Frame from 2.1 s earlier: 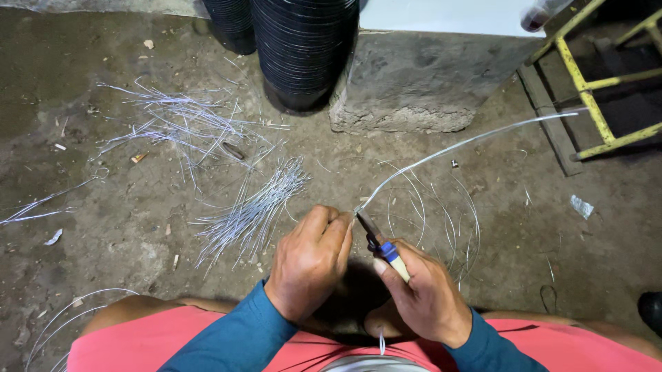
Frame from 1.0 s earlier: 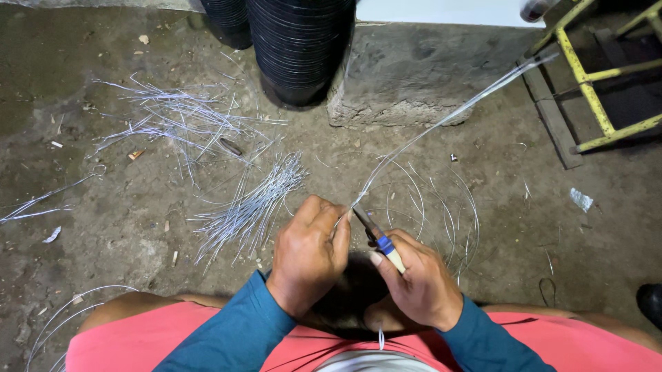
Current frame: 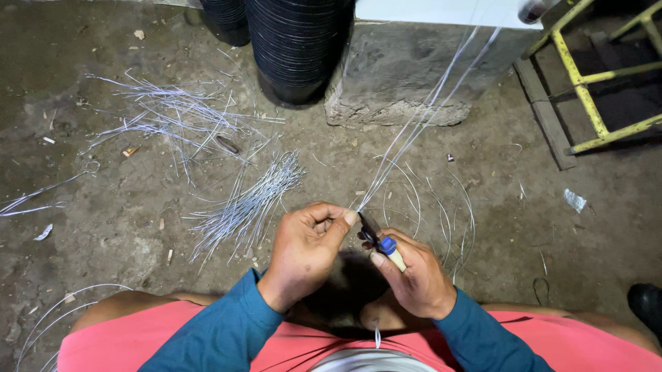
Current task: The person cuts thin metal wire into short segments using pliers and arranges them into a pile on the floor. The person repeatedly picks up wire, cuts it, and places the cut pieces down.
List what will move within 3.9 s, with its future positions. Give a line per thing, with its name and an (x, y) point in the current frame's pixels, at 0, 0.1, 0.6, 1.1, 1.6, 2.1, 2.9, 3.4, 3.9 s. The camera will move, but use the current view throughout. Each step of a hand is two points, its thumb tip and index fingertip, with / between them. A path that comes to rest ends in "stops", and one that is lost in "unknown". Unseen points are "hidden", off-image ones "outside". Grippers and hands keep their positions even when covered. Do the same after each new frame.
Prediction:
pliers with blue and cream handles: (383, 244) (382, 244) (387, 246) (388, 247) (391, 244) (402, 228) (392, 232) (396, 258) (388, 267)
long twisted wire strands: (409, 139) (415, 143) (423, 145) (421, 147) (415, 149) (346, 117) (338, 190) (312, 184) (295, 156)
left hand: (350, 219)/(356, 224) (350, 219)/(355, 223) (354, 222)/(362, 226) (353, 222)/(365, 229) (358, 226)/(369, 236) (365, 225)/(372, 221) (356, 217)/(368, 219) (290, 156)/(300, 151) (297, 153)/(306, 149)
right hand: (373, 257)/(373, 247) (374, 256)/(373, 246) (378, 252)/(375, 242) (378, 254)/(374, 239) (378, 247)/(375, 235) (379, 252)/(379, 242) (376, 252)/(382, 247) (386, 277)/(387, 275) (377, 284)/(375, 272)

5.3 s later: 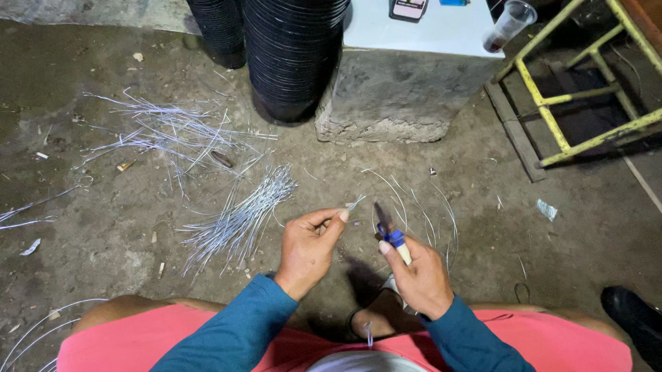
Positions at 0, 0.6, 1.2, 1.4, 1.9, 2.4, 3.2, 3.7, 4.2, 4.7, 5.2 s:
pliers with blue and cream handles: (390, 235) (372, 240) (374, 259) (375, 260) (366, 298) (353, 296) (363, 289) stops
long twisted wire strands: (346, 210) (345, 214) (350, 228) (325, 218) (183, 136) hidden hidden hidden hidden hidden hidden
curved thin wire strands: (400, 202) (400, 202) (400, 202) (400, 202) (400, 202) (400, 202) (388, 189) (380, 166) (400, 190) (419, 197) (412, 168)
left hand: (344, 216)/(346, 214) (344, 219)/(346, 217) (353, 231)/(352, 237) (325, 222)/(328, 218) (201, 151)/(195, 143) (267, 235)/(268, 231) (267, 205)/(259, 197) (265, 198)/(263, 196) (260, 193)/(258, 188) (264, 188)/(265, 183) (305, 205)/(308, 199)
right hand: (383, 245)/(387, 250) (368, 252)/(378, 253) (382, 268)/(377, 280) (377, 273)/(389, 282) (366, 313)/(368, 303) (361, 312)/(367, 309) (366, 228)/(373, 224) (376, 215)/(376, 213) (408, 180)/(405, 177) (420, 187)/(418, 186) (400, 166)/(397, 164)

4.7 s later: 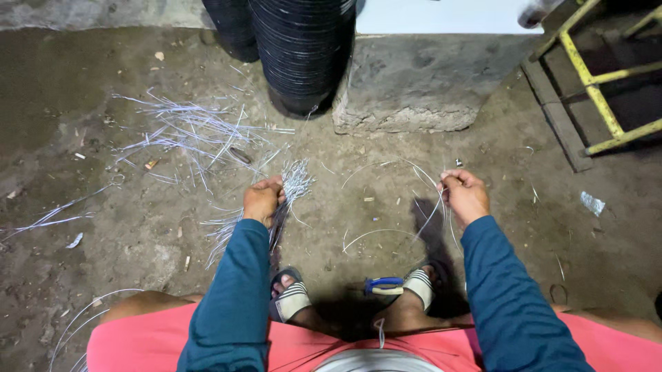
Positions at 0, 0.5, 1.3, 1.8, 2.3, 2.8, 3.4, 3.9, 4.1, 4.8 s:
curved thin wire strands: (438, 191) (425, 162) (422, 160) (440, 168) (451, 162) (461, 160) (467, 183) (469, 188) (428, 207) (406, 180)
left hand: (280, 184)/(282, 178) (319, 202)/(323, 195) (324, 202)/(309, 193) (53, 99)/outside outside outside outside (273, 105)/(245, 72) (399, 195)/(397, 151) (378, 194)/(384, 179)
right hand: (443, 177)/(441, 176) (419, 157)/(416, 155) (458, 136)/(452, 132) (476, 137)/(472, 134) (466, 142)/(461, 139) (467, 139)/(461, 136) (466, 145)/(457, 140) (446, 157)/(435, 150) (417, 175)/(404, 168) (404, 202)/(399, 202)

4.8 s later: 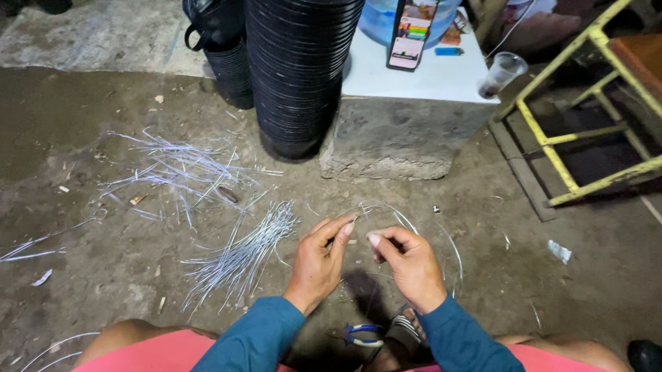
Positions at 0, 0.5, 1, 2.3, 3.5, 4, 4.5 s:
curved thin wire strands: (364, 212) (362, 231) (371, 237) (374, 247) (371, 241) (366, 245) (366, 244)
left hand: (349, 229)/(355, 216) (351, 242)/(355, 247) (353, 253)/(364, 262) (353, 268)/(372, 264) (358, 266)/(364, 247) (363, 251)/(361, 248) (360, 254)/(360, 242)
right hand: (374, 238)/(370, 239) (365, 236)/(361, 237) (393, 219)/(387, 222) (426, 196)/(430, 187) (392, 224)/(389, 227) (375, 238)/(373, 242) (378, 239)/(372, 250)

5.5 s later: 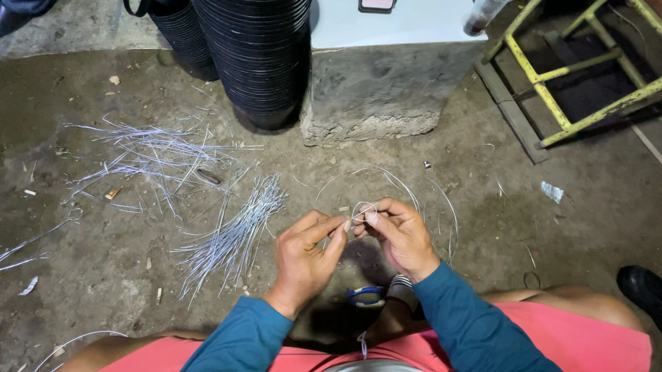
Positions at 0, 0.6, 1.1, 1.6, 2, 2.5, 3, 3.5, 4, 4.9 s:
curved thin wire strands: (353, 217) (348, 219) (356, 233) (351, 230) (358, 240) (348, 234) (349, 232) (358, 252) (349, 237) (357, 251)
left hand: (344, 227)/(346, 217) (340, 224)/(341, 221) (349, 244)/(350, 235) (344, 234)/(345, 228) (349, 249)/(351, 240) (340, 236)/(343, 231) (345, 235)/(343, 228) (353, 258)/(355, 257) (341, 242)/(343, 232) (349, 259)/(351, 254)
right hand: (373, 217)/(365, 213) (357, 227)/(356, 224) (366, 235)/(366, 228) (357, 244)/(352, 243) (369, 237)/(370, 235) (356, 243)/(352, 246) (356, 240)/(364, 237) (361, 249)/(361, 255) (361, 240)/(355, 246) (362, 248)/(366, 250)

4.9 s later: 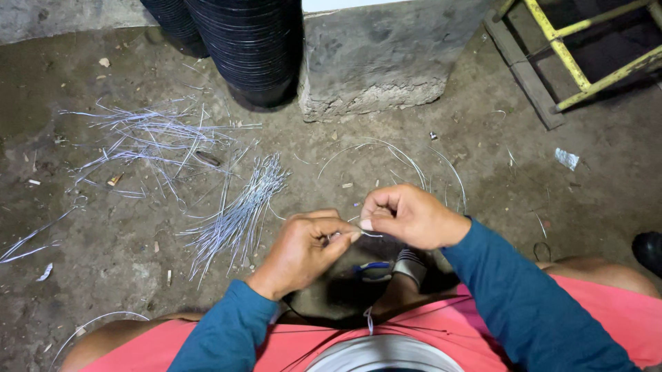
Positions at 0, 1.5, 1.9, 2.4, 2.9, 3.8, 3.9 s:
left hand: (351, 240)/(354, 234) (353, 243)/(356, 233) (356, 246)/(361, 239) (354, 234)/(355, 231) (358, 240)/(363, 234) (358, 241)/(356, 239) (350, 246)/(348, 249)
right hand: (366, 228)/(370, 229) (374, 240)/(371, 241) (374, 239)/(372, 248) (367, 237)/(371, 225) (371, 229)/(372, 238) (373, 240)/(375, 233) (371, 245)/(371, 238)

